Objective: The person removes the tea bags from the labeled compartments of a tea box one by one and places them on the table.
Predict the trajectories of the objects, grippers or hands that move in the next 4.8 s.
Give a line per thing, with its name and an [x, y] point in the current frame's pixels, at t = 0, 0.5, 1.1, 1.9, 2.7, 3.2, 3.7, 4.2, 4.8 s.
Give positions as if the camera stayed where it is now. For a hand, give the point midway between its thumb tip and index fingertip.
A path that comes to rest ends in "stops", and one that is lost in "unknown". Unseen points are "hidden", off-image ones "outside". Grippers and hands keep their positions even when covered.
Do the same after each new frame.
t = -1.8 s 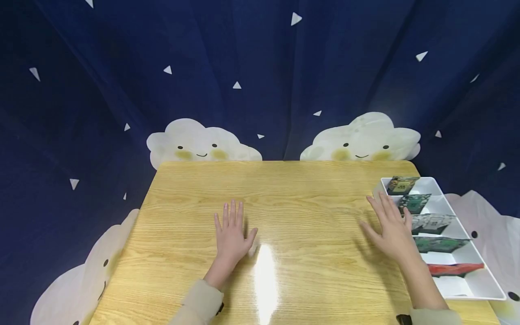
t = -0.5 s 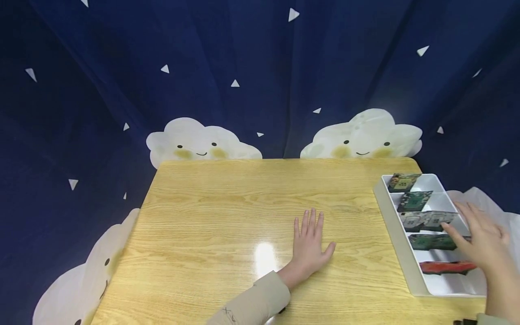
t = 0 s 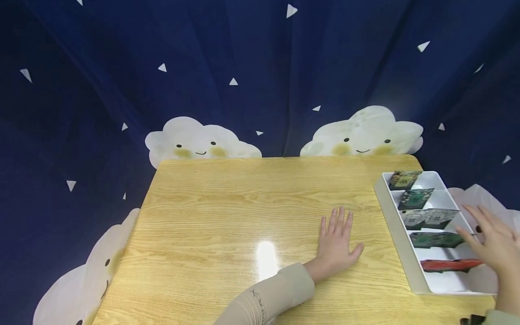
white compartment tea box: [436, 231] [436, 231] [436, 231] [435, 230] [431, 231] [426, 232] [419, 231] [412, 232] [405, 231]
left hand: [358, 227] [380, 230] [397, 232] [411, 236] [408, 234] [401, 234] [392, 231] [382, 227] [376, 226]
right hand: [462, 213] [467, 216] [468, 218] [473, 224] [469, 225] [462, 227] [454, 230] [446, 231] [437, 230]

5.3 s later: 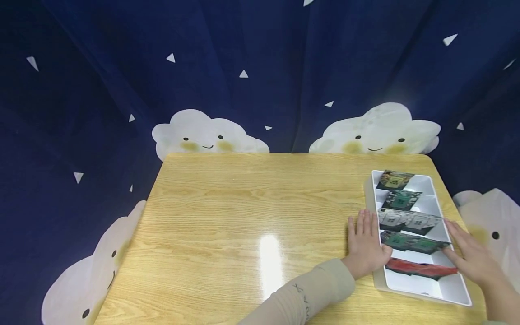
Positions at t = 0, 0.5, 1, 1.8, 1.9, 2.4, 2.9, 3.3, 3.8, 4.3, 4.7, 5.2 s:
white compartment tea box: [414, 235] [408, 234] [401, 235] [384, 234] [381, 234] [370, 234] [360, 234] [354, 235] [349, 235] [347, 234] stops
left hand: [383, 228] [377, 227] [370, 228] [354, 229] [352, 229] [341, 231] [331, 232] unknown
right hand: [447, 233] [441, 232] [432, 230] [415, 229] [413, 228] [400, 228] [390, 229] [383, 229] [378, 229] [376, 227] stops

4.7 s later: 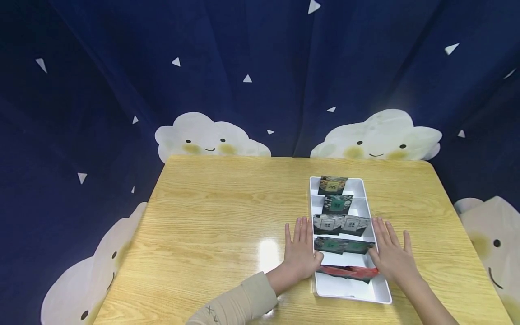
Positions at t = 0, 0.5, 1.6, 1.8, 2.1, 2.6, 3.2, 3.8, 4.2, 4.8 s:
red tea bag: [333, 271] [333, 271] [333, 271] [333, 271] [339, 271] [339, 271] [341, 272] [342, 255] [328, 230] [295, 204]
left hand: [315, 234] [315, 235] [337, 268] [337, 266] [337, 264] [335, 265] [335, 264] [331, 245] [316, 223] [289, 198]

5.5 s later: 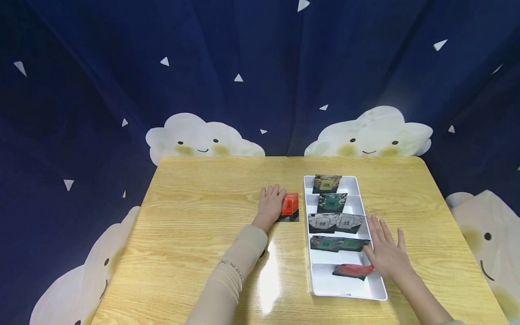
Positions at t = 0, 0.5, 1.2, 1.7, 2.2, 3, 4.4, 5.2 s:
left hand: [285, 196] [285, 196] [286, 196] [287, 194] [286, 191] [314, 209] [357, 262] [357, 265]

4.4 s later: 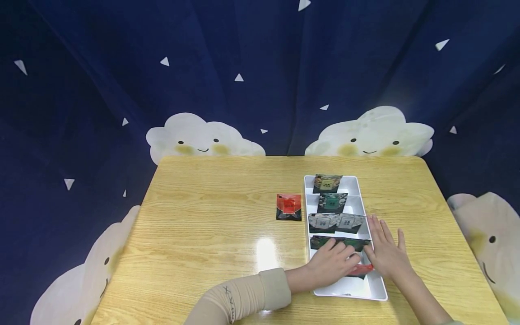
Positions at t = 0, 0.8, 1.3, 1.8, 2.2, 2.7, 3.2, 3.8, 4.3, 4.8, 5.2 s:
red tea bag: [361, 270] [362, 269] [361, 269] [361, 263] [348, 249] [319, 224] [283, 206] [263, 207] [261, 204] [265, 206] [266, 205]
left hand: [357, 262] [357, 265] [355, 261] [353, 256] [337, 240] [308, 218] [283, 203] [262, 200] [259, 195] [261, 195] [263, 195]

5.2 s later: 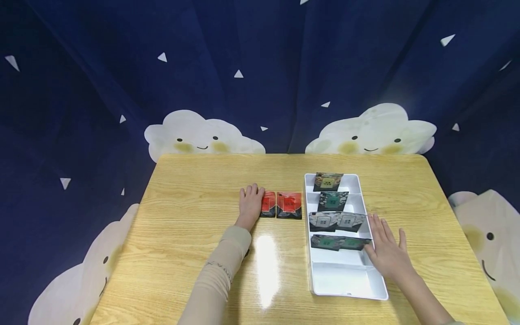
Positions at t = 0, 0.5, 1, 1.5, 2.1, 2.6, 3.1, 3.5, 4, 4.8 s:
dark green tea bag: [325, 242] [325, 242] [325, 242] [325, 242] [325, 242] [325, 242] [333, 245] [333, 245] [334, 245] [337, 230]
left hand: [263, 194] [263, 193] [265, 191] [281, 193] [325, 219] [336, 232] [337, 235] [335, 235] [336, 236] [333, 223]

